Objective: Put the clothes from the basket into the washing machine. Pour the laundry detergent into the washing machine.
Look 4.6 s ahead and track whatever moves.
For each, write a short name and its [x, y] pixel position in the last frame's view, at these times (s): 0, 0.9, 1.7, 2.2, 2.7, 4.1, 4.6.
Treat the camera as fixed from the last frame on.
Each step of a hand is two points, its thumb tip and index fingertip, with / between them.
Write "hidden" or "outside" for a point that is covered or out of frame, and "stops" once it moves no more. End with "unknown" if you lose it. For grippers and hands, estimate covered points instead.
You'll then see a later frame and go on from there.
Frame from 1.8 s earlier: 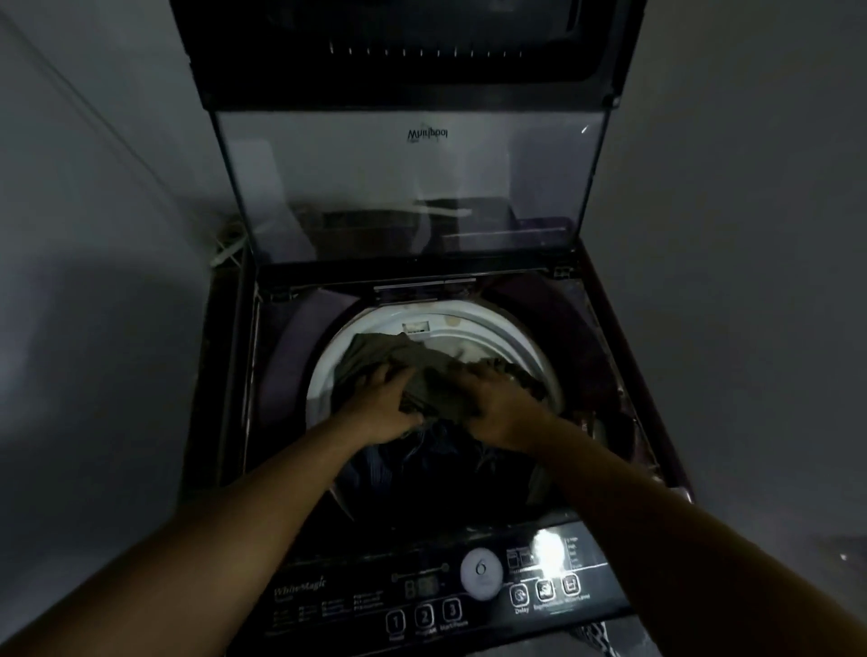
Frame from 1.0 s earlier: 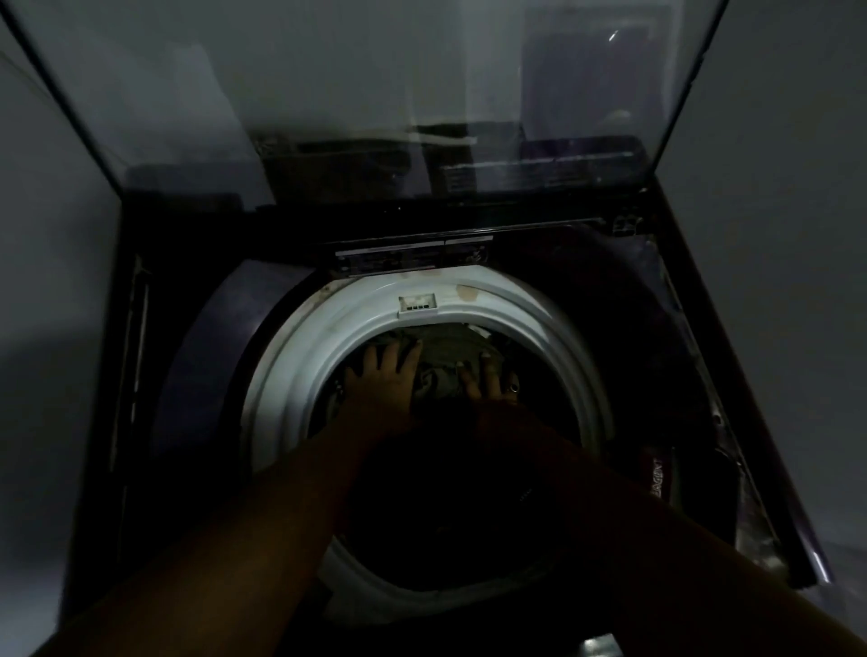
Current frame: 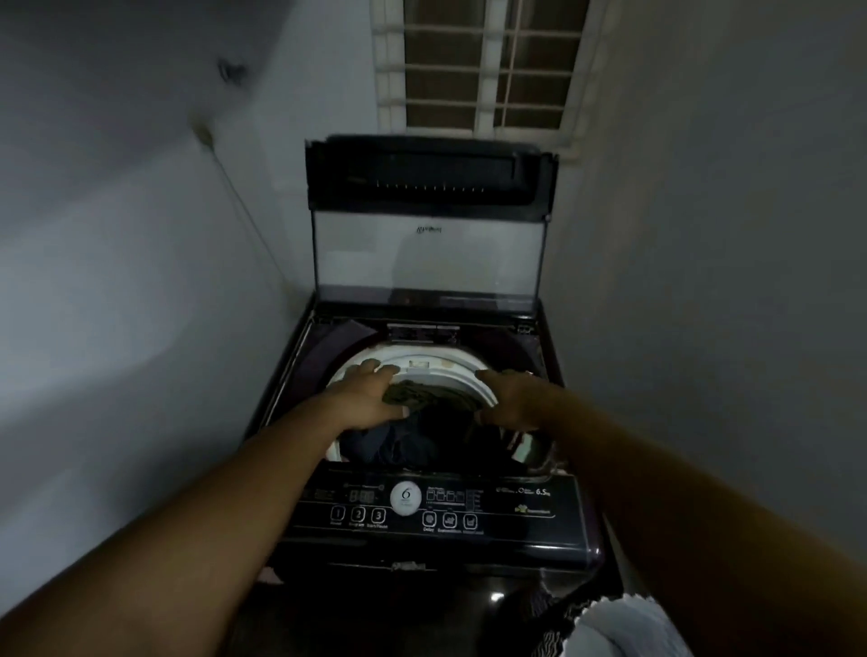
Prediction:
left hand: [410, 415]/[396, 368] [323, 303]/[301, 259] outside outside outside outside outside
right hand: [477, 417]/[480, 373] [432, 307]/[436, 258] [93, 504]/[90, 445] outside/[21, 623] outside outside outside

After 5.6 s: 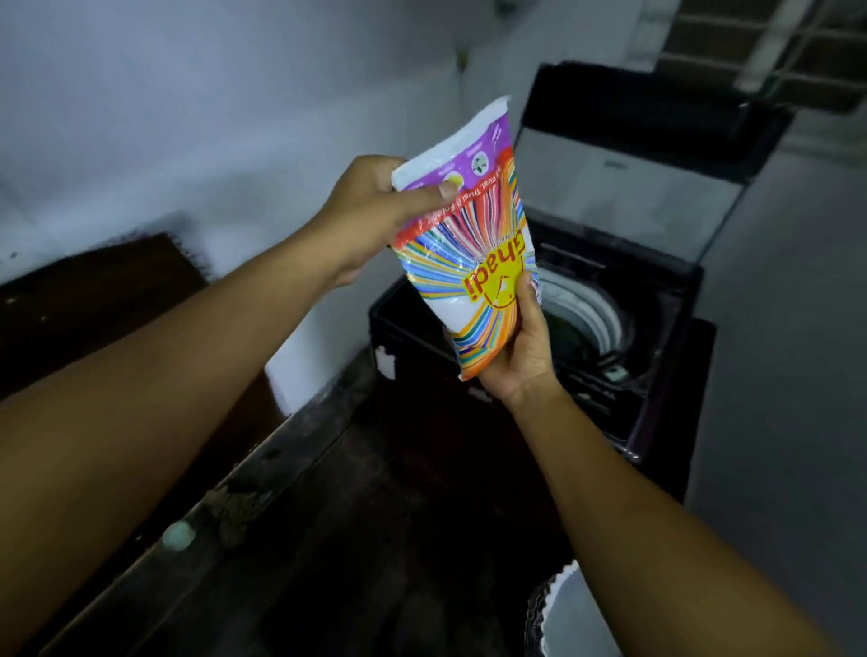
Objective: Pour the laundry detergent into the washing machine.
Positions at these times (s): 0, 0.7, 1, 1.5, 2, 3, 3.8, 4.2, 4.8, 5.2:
colorful Ghadi detergent packet: [467, 244] [701, 294] [745, 329] [738, 390] [741, 393] [741, 387] [746, 387] stops
left hand: [454, 195]/[451, 196] [689, 235]/[678, 235] [722, 268]/[716, 268] [701, 326]/[708, 329] [690, 332]/[695, 334] [686, 331]/[694, 336] [690, 330]/[696, 334] stops
right hand: [514, 277]/[474, 270] [750, 317]/[737, 318] [792, 350]/[794, 358] [768, 409]/[788, 426] [771, 400]/[811, 424] [778, 394]/[816, 398] [785, 398]/[822, 406] [787, 400]/[825, 410] [793, 398]/[827, 399] [794, 399]/[829, 400]

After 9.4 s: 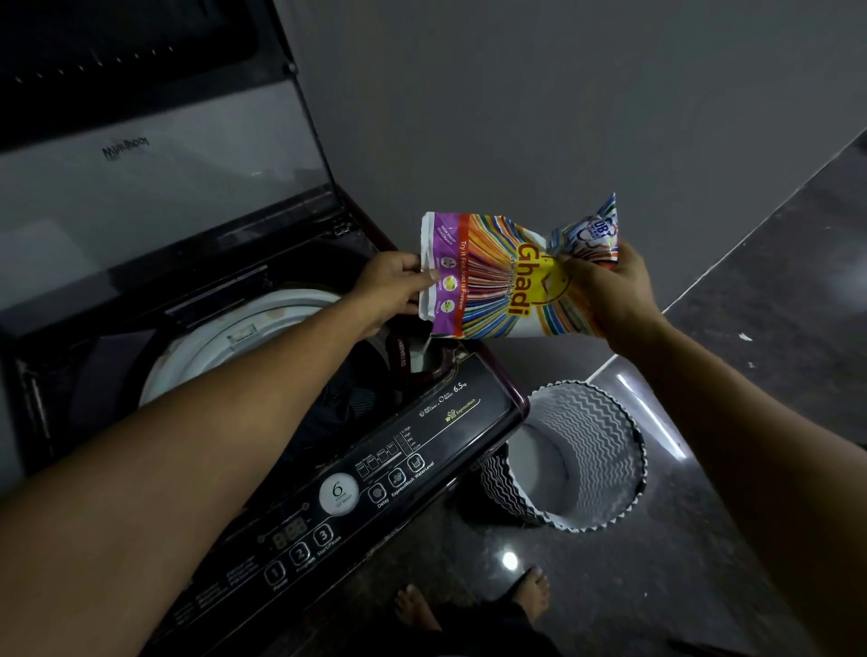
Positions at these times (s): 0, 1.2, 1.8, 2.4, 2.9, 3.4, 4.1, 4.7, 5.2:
colorful Ghadi detergent packet: [512, 276] [517, 272] [527, 258] [477, 204] [211, 397] outside outside outside outside
left hand: [439, 274]/[441, 269] [443, 271]/[443, 267] [481, 219]/[471, 225] [480, 93]/[491, 88] [240, 505]/[237, 472] unknown
right hand: [564, 261]/[570, 245] [568, 258]/[572, 243] [575, 256]/[558, 260] [514, 189]/[452, 217] [314, 327]/[215, 383] outside outside outside outside

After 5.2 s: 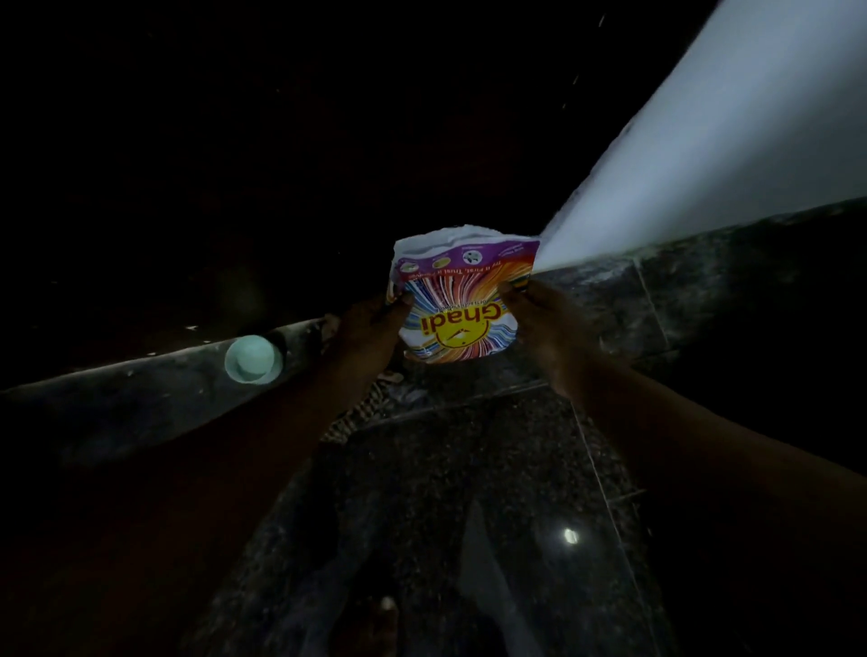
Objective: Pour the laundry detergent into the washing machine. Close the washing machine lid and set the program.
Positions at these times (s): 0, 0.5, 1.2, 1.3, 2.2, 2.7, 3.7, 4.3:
colorful Ghadi detergent packet: [461, 298] [445, 286] [471, 292] stops
left hand: [408, 309]/[410, 277] [400, 279]/[393, 276] unknown
right hand: [504, 290]/[485, 299] [493, 269]/[496, 256] unknown

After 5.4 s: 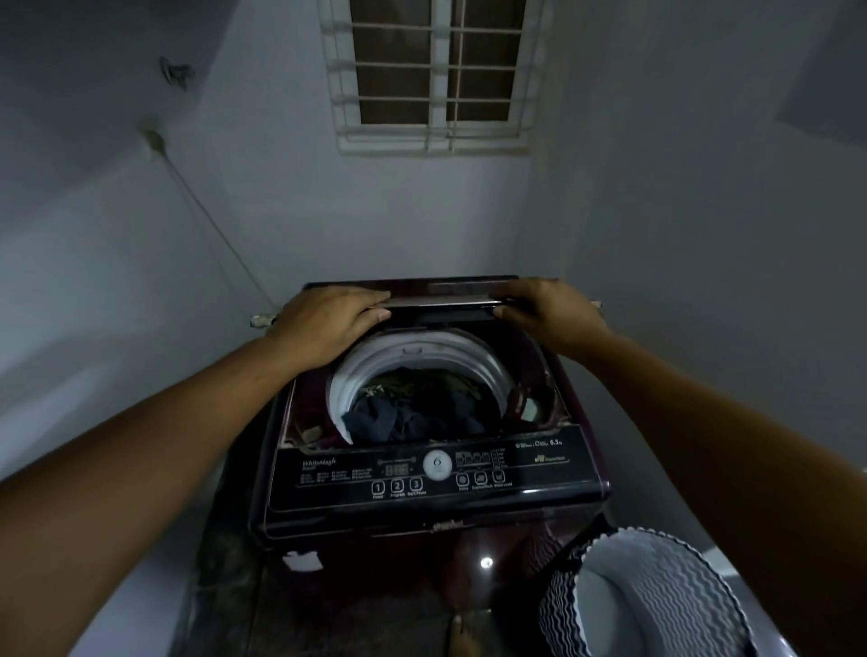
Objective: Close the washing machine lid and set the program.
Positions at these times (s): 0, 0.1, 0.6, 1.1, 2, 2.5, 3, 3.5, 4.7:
glass washing machine lid: [436, 298] [434, 312] [428, 356] [426, 363] stops
left hand: [384, 313]/[387, 293] [389, 337]/[386, 314] [394, 428]/[393, 384] [397, 439]/[400, 392] [381, 470]/[372, 424] [380, 483]/[361, 430] [381, 484]/[358, 428] [385, 490]/[352, 438] [397, 488]/[352, 436]
right hand: [494, 309]/[493, 296] [496, 334]/[490, 317] [491, 421]/[485, 384] [495, 433]/[485, 401] [498, 459]/[497, 417] [517, 465]/[513, 423] [516, 470]/[514, 423] [517, 477]/[516, 430] [514, 479]/[516, 431]

